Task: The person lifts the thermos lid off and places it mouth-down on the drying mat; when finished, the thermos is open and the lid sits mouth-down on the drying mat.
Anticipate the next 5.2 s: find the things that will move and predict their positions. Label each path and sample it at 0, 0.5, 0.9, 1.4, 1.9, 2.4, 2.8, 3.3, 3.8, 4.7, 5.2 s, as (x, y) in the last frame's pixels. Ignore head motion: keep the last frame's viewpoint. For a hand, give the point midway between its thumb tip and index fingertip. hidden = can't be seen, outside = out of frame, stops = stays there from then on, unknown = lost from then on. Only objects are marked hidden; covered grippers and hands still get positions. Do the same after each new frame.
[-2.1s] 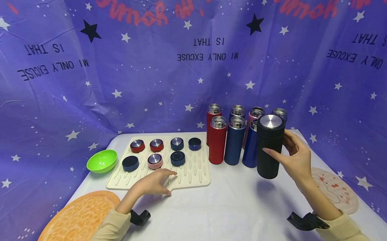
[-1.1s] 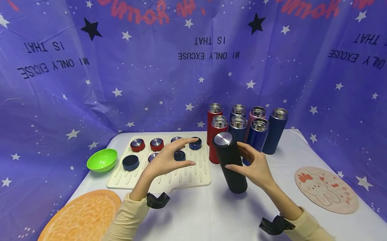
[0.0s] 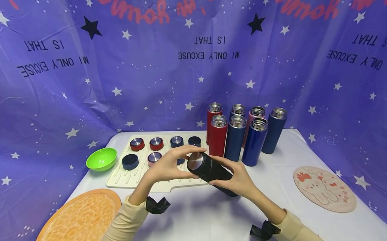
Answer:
black thermos body: (220, 178) (218, 178) (218, 178) (219, 176) (219, 178) (222, 173) (221, 172) (229, 176) (227, 175) (230, 178) (224, 172)
left hand: (200, 165) (194, 166) (195, 166) (196, 157) (198, 165) (197, 165) (199, 160) (202, 169) (199, 168) (202, 169) (201, 162)
right hand: (209, 171) (211, 172) (211, 173) (210, 170) (210, 173) (212, 171) (212, 170) (216, 173) (215, 173) (219, 173) (216, 171)

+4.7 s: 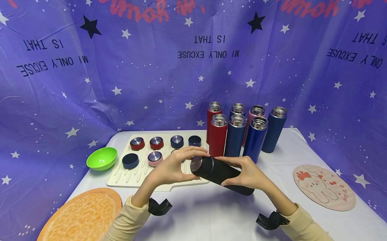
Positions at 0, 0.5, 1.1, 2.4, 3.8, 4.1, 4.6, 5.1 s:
black thermos body: (230, 177) (224, 171) (232, 177) (232, 174) (236, 162) (244, 162) (261, 159) (280, 151)
black thermos lid with steel top: (201, 165) (198, 161) (202, 166) (202, 164) (192, 150) (193, 150) (198, 152) (199, 152)
left hand: (203, 168) (201, 161) (203, 169) (203, 166) (194, 151) (196, 151) (200, 153) (201, 153)
right hand: (219, 172) (216, 170) (219, 173) (219, 170) (236, 156) (247, 155) (265, 151) (285, 144)

